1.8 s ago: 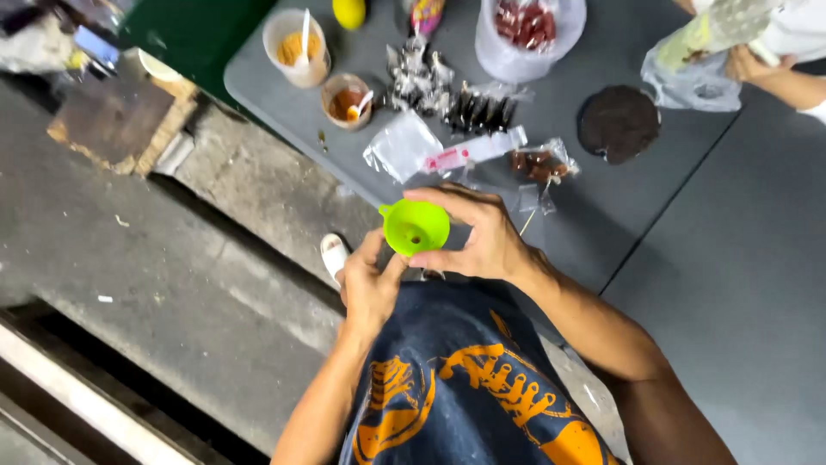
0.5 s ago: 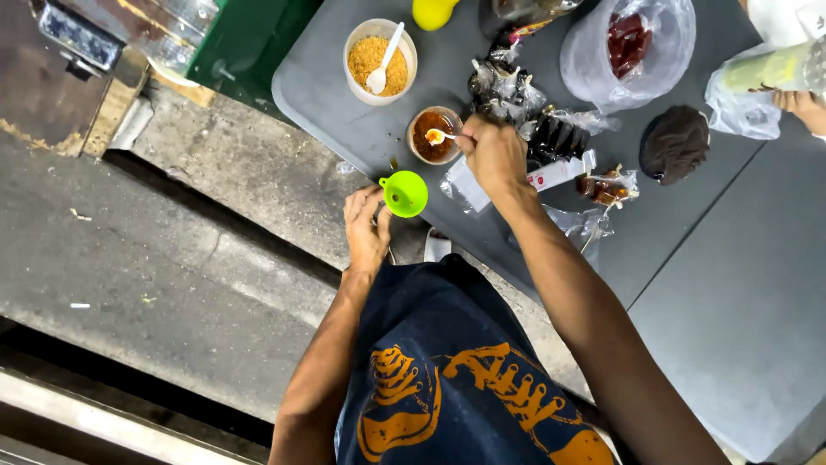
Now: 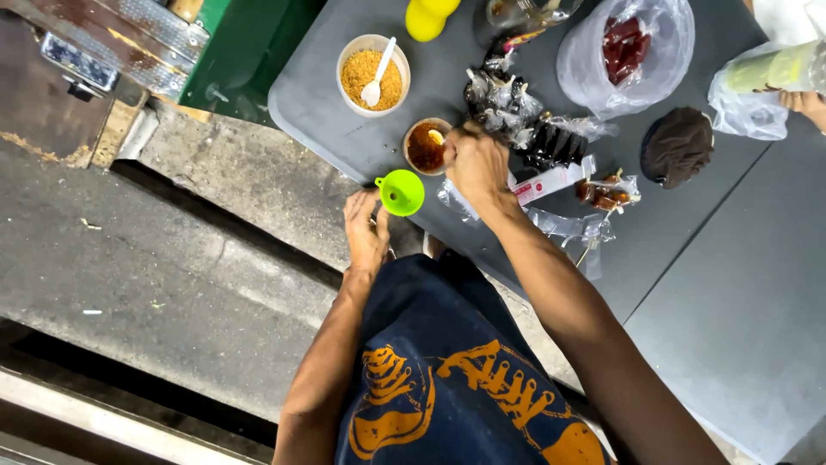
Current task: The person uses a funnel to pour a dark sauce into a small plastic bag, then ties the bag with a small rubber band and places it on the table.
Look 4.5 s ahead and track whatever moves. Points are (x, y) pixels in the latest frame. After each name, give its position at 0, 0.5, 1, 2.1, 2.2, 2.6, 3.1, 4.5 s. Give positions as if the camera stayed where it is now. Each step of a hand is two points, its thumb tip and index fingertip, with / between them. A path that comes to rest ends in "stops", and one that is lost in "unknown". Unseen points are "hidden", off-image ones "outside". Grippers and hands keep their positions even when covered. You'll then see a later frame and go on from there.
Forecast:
small white sauce-stained spoon: (438, 137) (432, 155) (449, 155) (465, 153) (454, 143) (427, 154) (445, 149) (415, 206)
right hand: (450, 151)/(451, 152) (441, 158)/(435, 157) (474, 161)/(472, 159) (482, 166)/(483, 167) (465, 152)/(464, 155) (441, 151)/(437, 149) (467, 152)/(470, 158) (444, 222)/(436, 221)

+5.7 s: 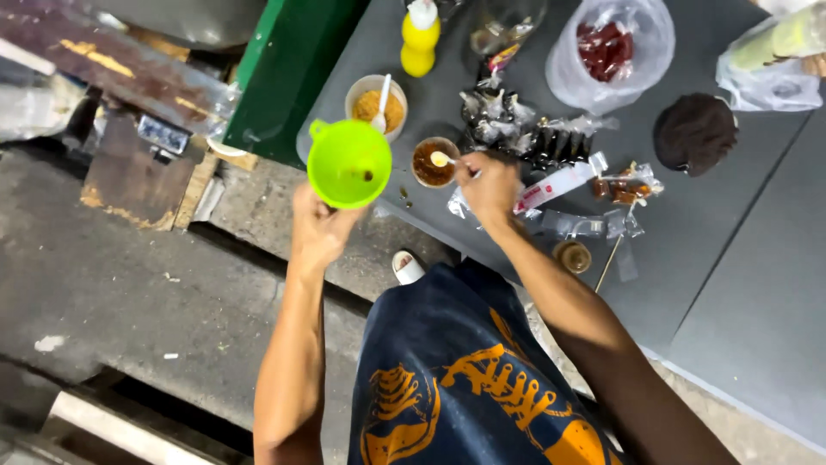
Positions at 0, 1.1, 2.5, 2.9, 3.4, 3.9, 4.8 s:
green plastic funnel: (348, 164) (405, 199) (413, 194) (414, 199) (411, 198) (408, 191) (409, 188)
small white sauce-stained spoon: (444, 159) (457, 166) (420, 200) (421, 198) (420, 197) (415, 195) (430, 186)
left hand: (366, 199)/(362, 192) (404, 211)/(401, 202) (404, 208)/(403, 195) (407, 209)/(406, 196) (403, 206)/(402, 199) (394, 201)/(392, 193) (391, 194)/(391, 186)
right hand: (463, 165)/(463, 161) (482, 172)/(481, 172) (430, 208)/(425, 217) (433, 204)/(428, 213) (428, 205)/(426, 210) (426, 209)/(420, 214) (443, 201)/(437, 211)

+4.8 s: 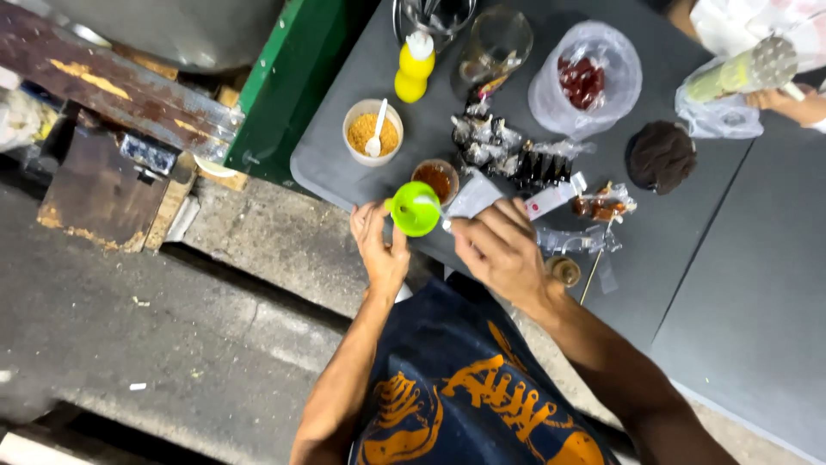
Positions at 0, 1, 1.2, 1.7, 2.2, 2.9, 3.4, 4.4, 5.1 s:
green plastic funnel: (414, 208) (414, 224) (446, 221) (529, 225) (590, 298) (591, 333) (583, 344) (571, 275) (573, 275)
small white sauce-stained spoon: (431, 205) (438, 183) stops
narrow clear plastic bag with sauce: hidden hidden (422, 239) (500, 251) (560, 324) (556, 350) (550, 349) (571, 322) (556, 345)
left hand: (397, 214)/(397, 206) (402, 233)/(398, 223) (429, 234)/(426, 222) (501, 257)/(503, 243) (563, 321)/(560, 317) (548, 347)/(557, 337) (563, 350)/(558, 332) (554, 324)/(559, 323) (542, 339)/(547, 334)
right hand: (460, 221)/(454, 231) (426, 247)/(435, 183) (436, 248)/(433, 191) (538, 253)/(524, 199) (616, 327)/(602, 280) (614, 374)/(594, 324) (597, 375)/(572, 356) (569, 296)/(593, 271) (573, 349)/(577, 345)

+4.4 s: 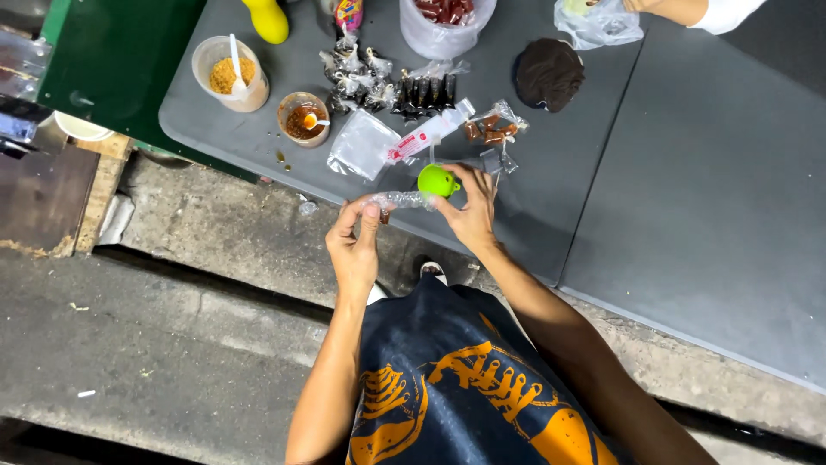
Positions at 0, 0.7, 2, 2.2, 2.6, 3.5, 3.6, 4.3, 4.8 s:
narrow clear plastic bag with sauce: (395, 201) (368, 219) (502, 162) (540, 159) (546, 181) (551, 329) (609, 325) (670, 227) (619, 229)
left hand: (374, 204)/(385, 206) (366, 222)/(377, 220) (470, 201)/(475, 236) (511, 206)/(526, 230) (514, 227)/(514, 252) (503, 269)/(517, 234) (601, 273)/(596, 261) (644, 209)/(664, 216) (591, 192)/(596, 220)
right hand: (432, 199)/(444, 166) (367, 210)/(369, 205) (547, 30)/(523, 56) (596, 27)/(572, 19) (625, 56)/(597, 36) (577, 314)/(575, 299) (652, 296)/(638, 275) (669, 169)/(644, 173) (618, 173)/(600, 175)

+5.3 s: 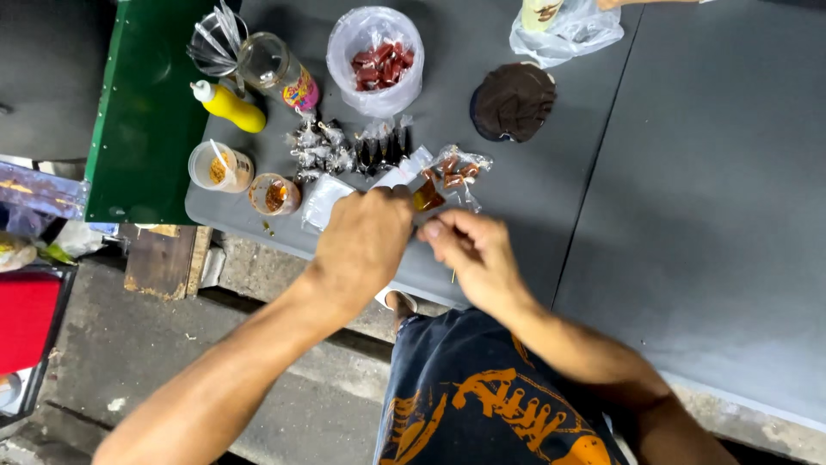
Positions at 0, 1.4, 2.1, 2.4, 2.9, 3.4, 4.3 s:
narrow clear plastic bag with sauce: (427, 200) (410, 226) (419, 244) (443, 279) (446, 279) (427, 279) (419, 300)
left hand: (389, 222)/(395, 226) (403, 240)/(399, 246) (415, 263)/(415, 264) (443, 285)/(442, 284) (442, 302)/(430, 279) (411, 305)/(407, 307) (387, 300)/(389, 300)
right hand: (427, 226)/(426, 244) (424, 252)/(422, 254) (420, 258)/(414, 261) (438, 281)/(438, 281) (435, 291)/(429, 294) (426, 289)/(421, 291) (430, 307)/(429, 308)

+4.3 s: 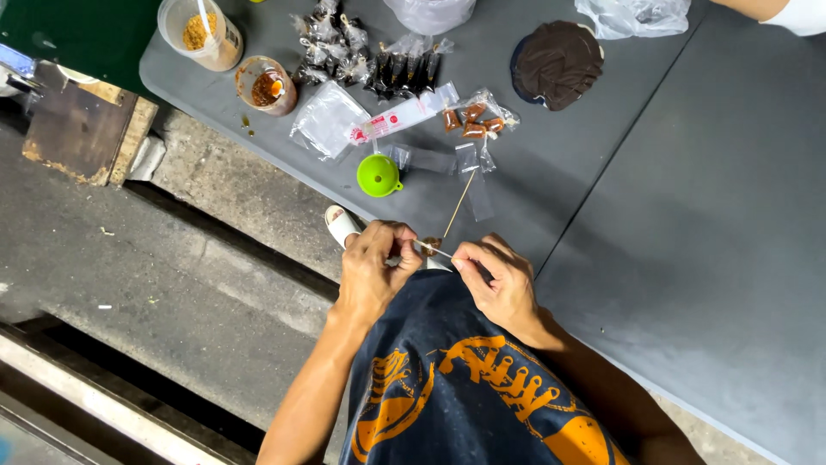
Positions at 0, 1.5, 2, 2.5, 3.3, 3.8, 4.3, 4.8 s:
narrow clear plastic bag with sauce: (431, 245) (490, 130) stops
empty narrow clear plastic bag: (480, 198) (495, 182) (489, 212) (462, 216) (412, 207) (346, 235) (278, 233) (222, 229)
left hand: (412, 237)/(414, 238) (436, 270)/(437, 261) (480, 224)/(492, 227) (461, 227)/(465, 211) (282, 255)/(296, 256) (345, 253)/(355, 249) (223, 231)/(230, 224) (184, 190)/(204, 188)
right hand: (458, 255)/(458, 255) (503, 185)/(507, 185) (483, 240)/(493, 226) (471, 224)/(449, 200) (430, 176)/(428, 169) (355, 211)/(359, 203) (367, 232)/(366, 208) (341, 269)/(344, 283)

